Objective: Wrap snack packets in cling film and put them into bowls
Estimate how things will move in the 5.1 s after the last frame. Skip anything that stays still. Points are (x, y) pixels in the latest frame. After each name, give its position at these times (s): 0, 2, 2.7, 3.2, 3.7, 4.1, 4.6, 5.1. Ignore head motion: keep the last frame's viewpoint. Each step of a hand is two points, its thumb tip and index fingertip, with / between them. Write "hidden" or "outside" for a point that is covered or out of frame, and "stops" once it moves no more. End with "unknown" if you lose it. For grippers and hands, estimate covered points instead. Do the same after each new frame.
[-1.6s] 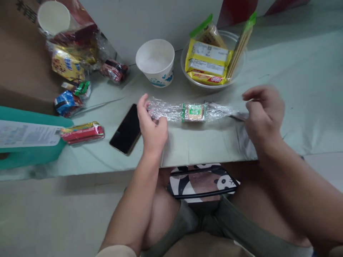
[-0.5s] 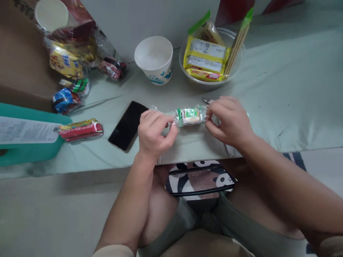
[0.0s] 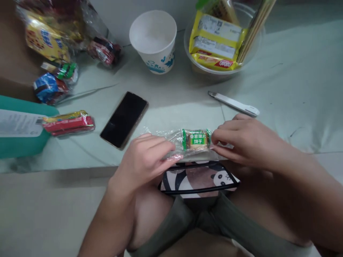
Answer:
clear cling film sheet: (176, 143) (195, 167) (191, 158) (190, 144) (195, 140) (192, 140) (192, 142) (190, 145)
stack of small green-edged biscuit packets: (196, 140) (197, 128) (193, 124) (206, 119) (215, 76) (224, 35) (225, 36) (217, 39)
left hand: (178, 152)/(170, 155) (121, 141)/(118, 151) (173, 117)/(169, 123) (170, 102)/(164, 110) (167, 104)/(162, 110) (162, 104)/(159, 109) (165, 104)/(159, 111) (161, 105)/(155, 112)
right hand: (213, 142)/(217, 145) (236, 142)/(242, 160) (206, 142)/(212, 143) (196, 129)/(193, 105) unknown

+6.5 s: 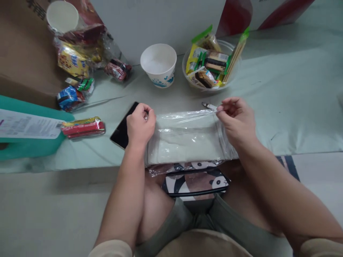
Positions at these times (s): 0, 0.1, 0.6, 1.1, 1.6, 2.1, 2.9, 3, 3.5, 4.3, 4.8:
clear cling film sheet: (186, 138) (188, 137) (183, 144) (181, 146) (188, 142) (187, 145) (190, 136) (190, 136) (191, 139) (199, 131) (209, 139)
left hand: (151, 112)/(151, 115) (152, 109)/(152, 112) (199, 124)/(194, 108) (179, 102)/(177, 110) (183, 115)/(179, 118) (189, 117)/(180, 122) (168, 120)/(165, 118) (172, 129)/(167, 126) (170, 126)/(159, 121) (162, 112)/(157, 101) (191, 130)/(187, 98)
right hand: (214, 110)/(220, 104) (214, 108)/(218, 105) (200, 118)/(199, 121) (193, 121)/(192, 126) (201, 112)/(200, 116) (194, 127)/(196, 134) (224, 106)/(224, 115) (222, 109)/(223, 115) (208, 114)/(207, 120) (247, 98)/(234, 104) (250, 120)/(243, 135)

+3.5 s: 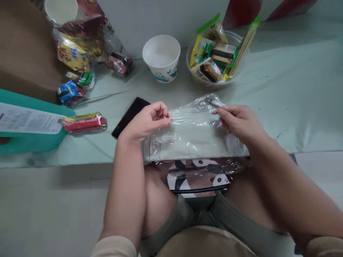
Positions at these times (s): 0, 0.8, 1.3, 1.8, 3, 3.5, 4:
clear cling film sheet: (194, 135) (203, 127) (215, 134) (212, 114) (208, 103) (198, 108) (199, 113)
black smartphone: (130, 116) (126, 121) (126, 110) stops
left hand: (173, 122)/(162, 117) (164, 108)/(160, 96) (194, 126)/(190, 93) (181, 104)/(172, 105) (163, 95)/(157, 93) (157, 103)/(152, 104) (157, 111)/(151, 115)
right hand: (213, 110)/(211, 117) (256, 92)/(241, 99) (262, 113)/(251, 131) (265, 91)/(258, 106) unknown

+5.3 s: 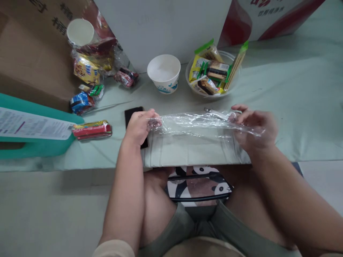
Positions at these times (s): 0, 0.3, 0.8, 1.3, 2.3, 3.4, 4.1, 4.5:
clear cling film sheet: (197, 124) (190, 122) (191, 124) (192, 122) (180, 139) (199, 122) (197, 127) (190, 125)
left hand: (156, 108)/(158, 120) (161, 118)/(154, 113) (160, 120)/(156, 119) (167, 121)/(160, 115) (158, 139)/(158, 121) (188, 112)/(182, 118) (189, 113)/(189, 119) (185, 119)/(180, 119)
right hand: (246, 109)/(242, 122) (218, 123)/(227, 104) (224, 115)/(229, 109) (224, 116)/(231, 105) (225, 118)/(226, 111) (199, 129)/(208, 129) (196, 141)/(202, 141) (194, 137)/(201, 139)

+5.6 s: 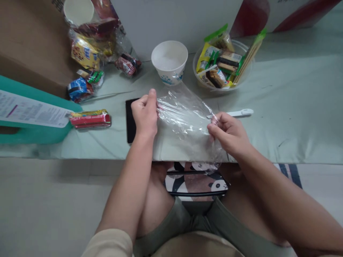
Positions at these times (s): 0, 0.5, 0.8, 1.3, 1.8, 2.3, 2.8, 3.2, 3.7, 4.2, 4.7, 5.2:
clear cling film sheet: (188, 120) (198, 117) (197, 117) (196, 117) (203, 115) (198, 115) (195, 114) (191, 114) (188, 133) (190, 116) (183, 107) (190, 112)
left hand: (153, 86)/(154, 106) (176, 94)/(175, 111) (189, 105)/(184, 113) (183, 110)/(181, 110) (201, 114)/(197, 111) (186, 116)/(178, 99) (184, 131)/(189, 118) (177, 124)/(180, 124) (177, 114)/(172, 107) (183, 116)/(183, 109) (174, 111)/(172, 104) (182, 114)/(183, 111)
right hand: (205, 125)/(214, 127) (211, 118)/(222, 121) (204, 121)/(217, 124) (208, 117)/(219, 120) (214, 116)/(222, 118) (208, 121)/(208, 124) (213, 130)/(204, 124) (209, 124)/(208, 120) (197, 131)/(201, 128) (196, 129)/(200, 124) (206, 128)/(209, 117) (211, 123)/(218, 127)

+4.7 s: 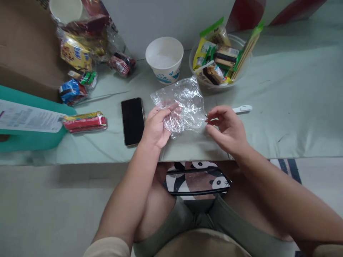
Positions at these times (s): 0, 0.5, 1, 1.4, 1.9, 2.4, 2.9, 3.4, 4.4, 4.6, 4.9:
clear cling film sheet: (181, 106) (188, 110) (186, 107) (189, 107) (180, 105) (176, 103) (190, 112) (194, 111) (189, 107) (193, 108) (189, 106)
left hand: (172, 111)/(170, 103) (180, 114)/(181, 110) (176, 111)/(175, 107) (175, 115)/(181, 105) (167, 112)/(172, 102) (161, 109)/(163, 100) (176, 115)/(181, 108) (179, 113)/(183, 106) (174, 110)/(176, 103) (178, 111)/(181, 104) (174, 108)/(176, 99)
right hand: (205, 126)/(208, 116) (210, 122)/(217, 125) (210, 118)/(219, 110) (218, 119)/(218, 122) (211, 119)/(216, 114) (214, 121)/(214, 120) (213, 120)/(218, 124) (221, 119)/(226, 129) (216, 120)/(223, 128) (219, 121)/(229, 128) (215, 123)/(214, 127)

